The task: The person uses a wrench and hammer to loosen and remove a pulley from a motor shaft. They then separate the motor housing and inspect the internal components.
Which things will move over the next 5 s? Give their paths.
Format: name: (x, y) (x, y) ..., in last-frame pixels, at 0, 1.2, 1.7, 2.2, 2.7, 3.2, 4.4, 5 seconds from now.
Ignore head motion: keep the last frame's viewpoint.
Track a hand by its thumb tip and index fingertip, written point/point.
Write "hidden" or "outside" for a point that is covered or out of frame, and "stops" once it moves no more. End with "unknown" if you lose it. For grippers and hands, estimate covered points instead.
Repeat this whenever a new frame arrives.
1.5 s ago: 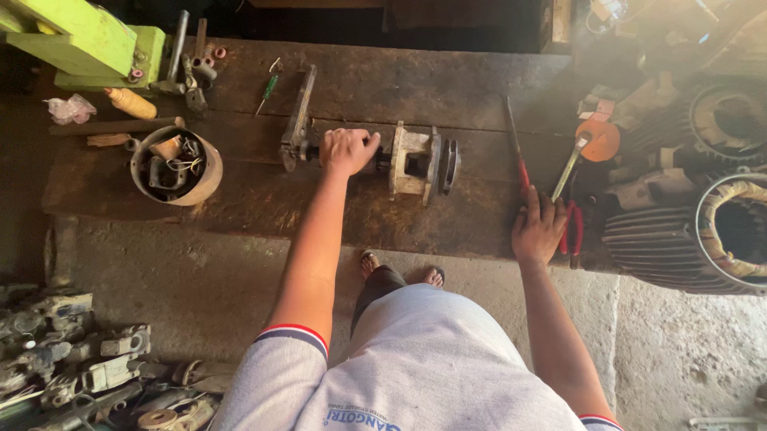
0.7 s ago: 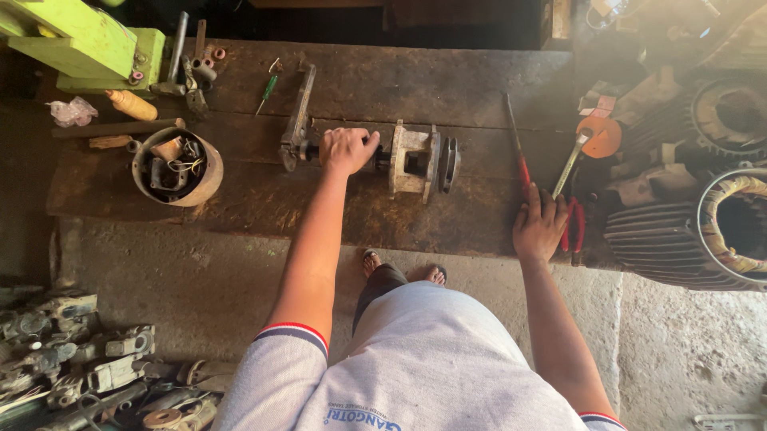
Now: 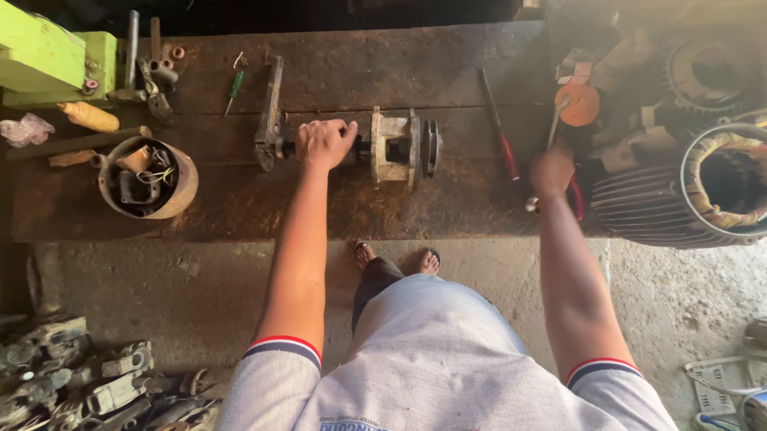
silver ring wrench: (549, 148) (446, 211) (461, 203) (466, 199) (460, 193) (451, 196) (455, 200) (487, 185)
left hand: (355, 122)/(342, 131) (355, 122)/(343, 130) (357, 123)/(345, 135) (357, 118)/(349, 117) (365, 146)/(360, 125) (450, 150)/(448, 148) (451, 161)/(446, 155) (460, 156)/(472, 134)
right hand: (546, 150)/(554, 133) (443, 203)/(446, 179) (460, 199)/(455, 189) (465, 204)/(466, 188) (462, 188)/(458, 169) (450, 193)/(450, 172) (452, 201)/(454, 178) (487, 202)/(496, 181)

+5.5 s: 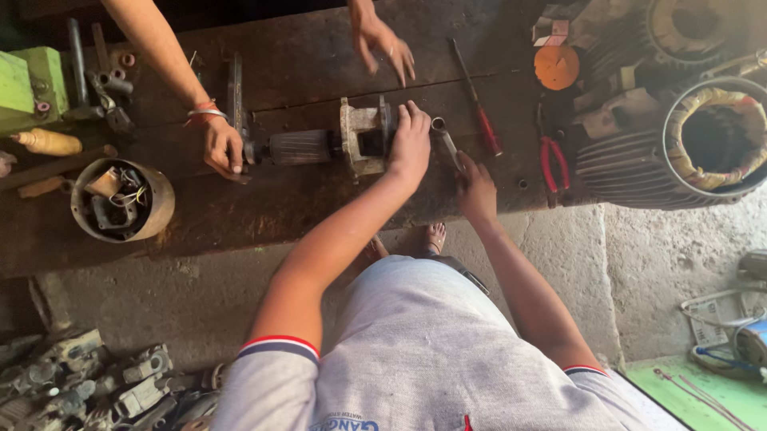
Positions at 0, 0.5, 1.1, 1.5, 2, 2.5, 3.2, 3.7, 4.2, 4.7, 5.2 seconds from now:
silver ring wrench: (458, 164) (466, 208) (457, 184) (459, 154) stops
left hand: (419, 140)/(416, 112) (328, 131)/(323, 135) (315, 131)/(314, 135) (317, 132)/(315, 138) (313, 133)/(311, 138) (317, 138)/(314, 142) (320, 142)/(317, 142) (324, 141)/(321, 141) (331, 135)/(328, 132) (329, 134)/(325, 134) (319, 130)/(317, 129)
right hand: (458, 176)/(460, 152) (406, 169)/(412, 119) (439, 173)/(436, 145) (412, 176)/(410, 132) (413, 159)/(424, 106) (404, 160)/(412, 104) (396, 164)/(407, 110) (412, 129)/(415, 100) (418, 123)/(411, 124) (427, 122)/(416, 133) (429, 136)/(442, 107)

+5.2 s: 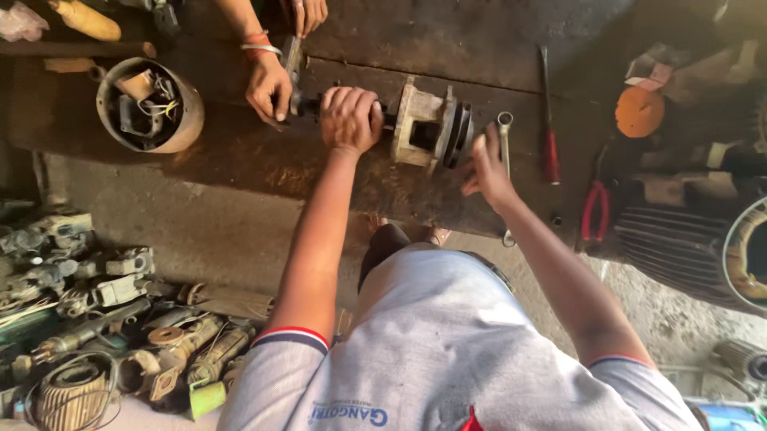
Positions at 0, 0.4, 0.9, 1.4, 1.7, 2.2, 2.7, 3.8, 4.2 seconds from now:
motor rotor shaft with housing and pulley: (395, 121) (395, 118) (388, 110) (389, 110) (397, 118) (392, 128) (393, 141) (399, 148) (405, 139)
long red-handled screwdriver: (549, 120) (549, 120) (549, 120) (549, 120) (549, 120) (549, 120) (568, 118) (529, 165) (521, 142)
left hand: (377, 100)/(374, 98) (378, 99)/(374, 93) (371, 88)/(367, 88) (370, 96)/(366, 91) (381, 99)/(372, 94) (367, 143)/(385, 106) (373, 150)/(385, 116) (382, 123)/(398, 116) (389, 123)/(395, 115)
right hand: (477, 145)/(498, 121) (477, 119)/(455, 139) (465, 108)/(466, 100) (466, 103)/(470, 90) (448, 154)/(474, 104) (440, 172)/(466, 140) (563, 148)/(590, 125) (546, 162)/(546, 150) (541, 142)/(531, 137)

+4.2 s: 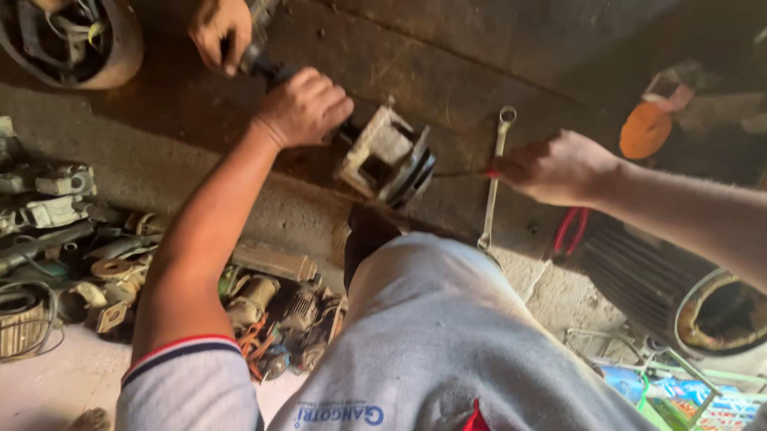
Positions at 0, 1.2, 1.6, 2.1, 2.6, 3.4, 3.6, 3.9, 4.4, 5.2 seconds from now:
motor rotor shaft with housing and pulley: (356, 136) (346, 149) (360, 146) (354, 154) (358, 149) (353, 148) (352, 152) (349, 152) (343, 143) (328, 137)
silver ring wrench: (495, 180) (523, 195) (530, 232) (564, 201) (561, 192) stops
long red-handled screwdriver: (485, 172) (481, 158) (493, 170) (490, 164) (487, 164) (476, 159) (473, 159) (472, 160) (465, 176) (449, 210)
left hand: (339, 114)/(346, 105) (322, 127)/(341, 118) (322, 121)/(354, 111) (334, 131)/(347, 123) (331, 121)/(344, 115) (339, 126)/(341, 117) (340, 126)/(341, 116) (332, 127)/(336, 118) (320, 125)/(333, 116) (298, 111)/(322, 107)
right hand: (507, 178)/(499, 165) (515, 215)/(525, 195) (498, 184)/(497, 151) (527, 200)/(537, 194) (488, 170)/(511, 150) (472, 173)/(454, 106) (469, 172)/(452, 100) (471, 174)/(461, 114) (467, 181)/(497, 155) (466, 216)/(461, 199)

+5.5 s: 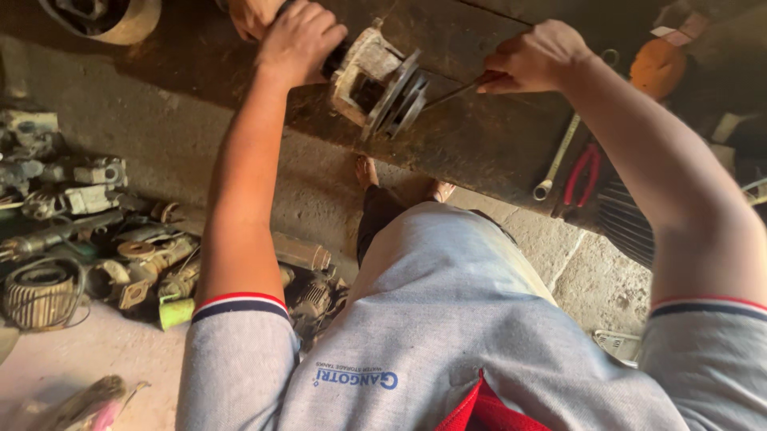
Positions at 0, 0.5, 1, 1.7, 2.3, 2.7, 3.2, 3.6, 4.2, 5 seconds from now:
motor rotor shaft with housing and pulley: (342, 67) (352, 66) (352, 66) (355, 76) (354, 80) (352, 82) (352, 75) (355, 83) (337, 73) (325, 68)
long red-handled screwdriver: (477, 83) (480, 76) (471, 79) (488, 77) (489, 79) (487, 86) (482, 80) (519, 72) (478, 97) (476, 81)
left hand: (320, 36)/(333, 32) (331, 52)/(347, 30) (343, 45)/(346, 37) (339, 67)/(348, 47) (335, 96)/(353, 50) (342, 65)/(347, 50) (342, 59)/(346, 49) (341, 72)/(351, 49) (324, 42)/(340, 33) (311, 82)/(322, 45)
right hand: (483, 96)/(498, 74) (478, 86)/(472, 45) (462, 92)/(446, 22) (538, 40)/outside (517, 13)/outside (549, 55)/(585, 18) (500, 28)/(513, 7) (537, 50)/(547, 64) (475, 123)/(491, 96) (506, 154)/(519, 143)

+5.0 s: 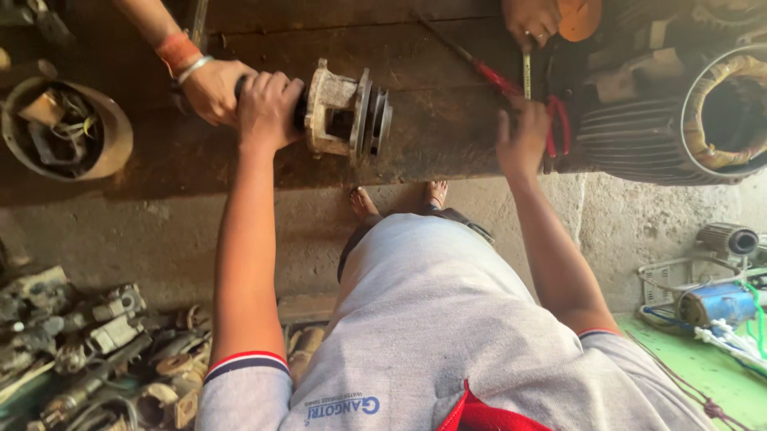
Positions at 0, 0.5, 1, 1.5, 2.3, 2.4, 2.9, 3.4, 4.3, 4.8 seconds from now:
motor rotor shaft with housing and pulley: (308, 108) (313, 105) (316, 105) (305, 102) (304, 96) (303, 94) (311, 81) (312, 84) (302, 95) (302, 99)
small metal nut: hidden (521, 125) (521, 125) (490, 119) (425, 108) (415, 104) (415, 110) (433, 125) (389, 113) hidden
left hand: (301, 125)/(298, 89) (300, 115)/(303, 82) (299, 119)/(303, 83) (292, 110)/(295, 77) (278, 89)/(289, 68) (282, 100)/(288, 68) (295, 96)/(297, 58) (295, 100)/(299, 58) (286, 103)/(292, 68) (283, 106)/(290, 69)
right hand: (504, 113)/(513, 98) (467, 135)/(472, 123) (472, 127)/(474, 121) (491, 134)/(503, 115) (437, 115)/(436, 104) (427, 107)/(427, 104) (418, 125)/(429, 107) (436, 145)/(438, 116) (390, 119)/(386, 105) (388, 104)/(386, 117)

